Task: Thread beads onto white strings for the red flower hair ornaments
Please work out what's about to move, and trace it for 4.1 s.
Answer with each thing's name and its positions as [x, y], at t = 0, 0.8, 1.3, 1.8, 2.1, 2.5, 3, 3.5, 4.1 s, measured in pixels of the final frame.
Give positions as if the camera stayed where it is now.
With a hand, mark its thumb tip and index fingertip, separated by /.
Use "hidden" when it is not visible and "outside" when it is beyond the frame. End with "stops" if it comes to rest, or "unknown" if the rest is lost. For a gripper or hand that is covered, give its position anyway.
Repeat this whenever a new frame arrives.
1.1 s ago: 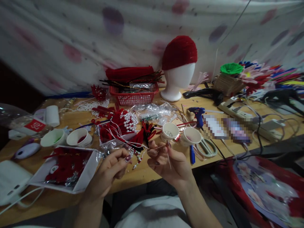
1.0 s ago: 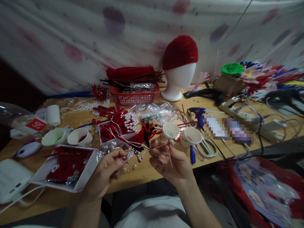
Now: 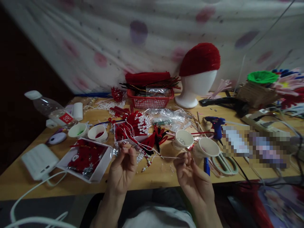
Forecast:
white string with bead cap: [164, 157] [169, 161] [169, 164] [165, 163] [167, 165] [170, 166] stops
left hand: [132, 148]/[119, 144] [163, 158]/[157, 156] [170, 158]/[163, 157] [169, 160]/[161, 159] [172, 164]/[164, 165] [173, 166]/[165, 167] [173, 164]/[166, 166] [173, 164]/[166, 166] [171, 162]/[165, 164]
right hand: [191, 159]/[189, 155] [175, 166]/[178, 164] [174, 167]/[175, 167] [169, 170]/[175, 163] [171, 167]/[171, 168] [177, 162]/[174, 166] [172, 171]/[171, 166] [176, 168]/[176, 171] [182, 167]/[177, 162]

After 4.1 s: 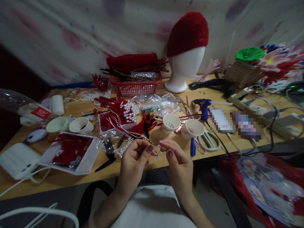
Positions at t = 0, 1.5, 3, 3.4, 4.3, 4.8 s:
white string with bead cap: [155, 149] [126, 145] [166, 151] [151, 133] [142, 132] [141, 134]
left hand: [154, 144]/[150, 147] [128, 138]/[125, 143] [152, 160]/[152, 158] [151, 157]/[149, 154] [162, 160]/[156, 148] [165, 162]/[156, 148]
right hand: [165, 148]/[161, 144] [173, 153]/[174, 155] [169, 147]/[169, 149] [150, 127]/[152, 130] [138, 124]/[139, 127] [136, 124]/[138, 129]

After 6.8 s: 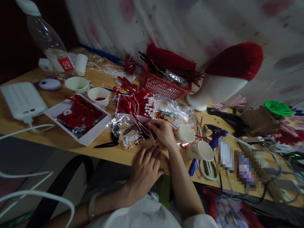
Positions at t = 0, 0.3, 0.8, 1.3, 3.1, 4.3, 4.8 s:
thin white string: [152, 134] [153, 136] [164, 143] [156, 148] [143, 159] [136, 159] [136, 159]
blue hot glue gun: [217, 133] [217, 133] [217, 133] [217, 133] [254, 199] [159, 165] [158, 166]
left hand: [164, 168]/[162, 155] [150, 157]/[154, 149] [163, 141]/[158, 147] [158, 136]/[155, 142] [142, 158]/[140, 164] [131, 157]/[128, 162] [130, 157]/[128, 163]
right hand: [148, 124]/[147, 127] [153, 128]/[153, 130] [170, 141]/[167, 144] [190, 147]/[183, 151] [217, 198]/[219, 183] [153, 170]/[157, 169] [151, 171]/[157, 169]

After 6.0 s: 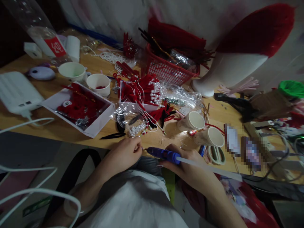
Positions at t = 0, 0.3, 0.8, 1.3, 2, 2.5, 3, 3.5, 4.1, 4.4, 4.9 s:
thin white string: [143, 149] [143, 150] [146, 138] [171, 138] [186, 152] [181, 161] [183, 158] [185, 157] [185, 168] [183, 169] [173, 145]
blue hot glue gun: [166, 155] [166, 155] [201, 139] [230, 126] [228, 128] stops
left hand: [139, 147]/[137, 152] [139, 147]/[137, 152] [146, 139]/[143, 143] [180, 130]/[165, 134] [198, 144]/[176, 151] [193, 148]/[176, 154] [195, 147]/[175, 154] [198, 145]/[175, 150] [198, 155]/[177, 160] [192, 155]/[174, 161] [174, 137]/[168, 142]

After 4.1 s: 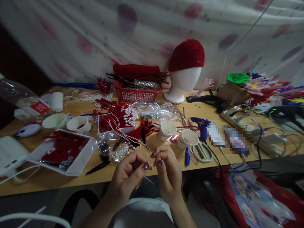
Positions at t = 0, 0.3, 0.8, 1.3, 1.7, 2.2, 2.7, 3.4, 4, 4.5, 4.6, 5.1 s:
thin white string: [147, 176] [146, 178] [141, 158] [137, 153] [139, 155] [142, 152] [141, 154] [125, 154] [128, 162] [157, 151] [159, 151] [170, 150]
left hand: [150, 161]/[145, 171] [147, 163]/[143, 173] [136, 152]/[138, 157] [134, 150]/[136, 151] [135, 154]/[138, 155] [137, 156]/[141, 157] [131, 155]/[132, 157] [116, 154]/[118, 157] [104, 157]/[106, 161] [66, 143]/[74, 161] unknown
right hand: [158, 159]/[154, 167] [164, 154]/[159, 171] [143, 160]/[138, 151] [151, 146]/[150, 149] [139, 150]/[138, 152] [140, 148]/[139, 156] [136, 153]/[134, 158] [122, 155]/[122, 159] [122, 163]/[120, 166] [152, 151]/[151, 154] [154, 150]/[153, 153] [164, 149]/[164, 150]

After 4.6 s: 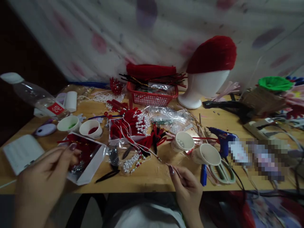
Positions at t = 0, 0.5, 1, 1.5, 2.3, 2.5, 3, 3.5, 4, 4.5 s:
thin white string: [174, 169] [187, 169] [180, 166] [180, 166] [174, 166] [176, 168] [175, 171] [169, 179] [164, 177] [163, 178]
right hand: [169, 168]/[167, 169] [181, 167]/[179, 166] [175, 165]/[174, 165] [175, 165]/[176, 164] [168, 167]/[170, 165] [170, 168]/[170, 167] [170, 169]/[168, 170] [164, 180]/[160, 178] [163, 178]/[161, 179] [162, 178]/[159, 179]

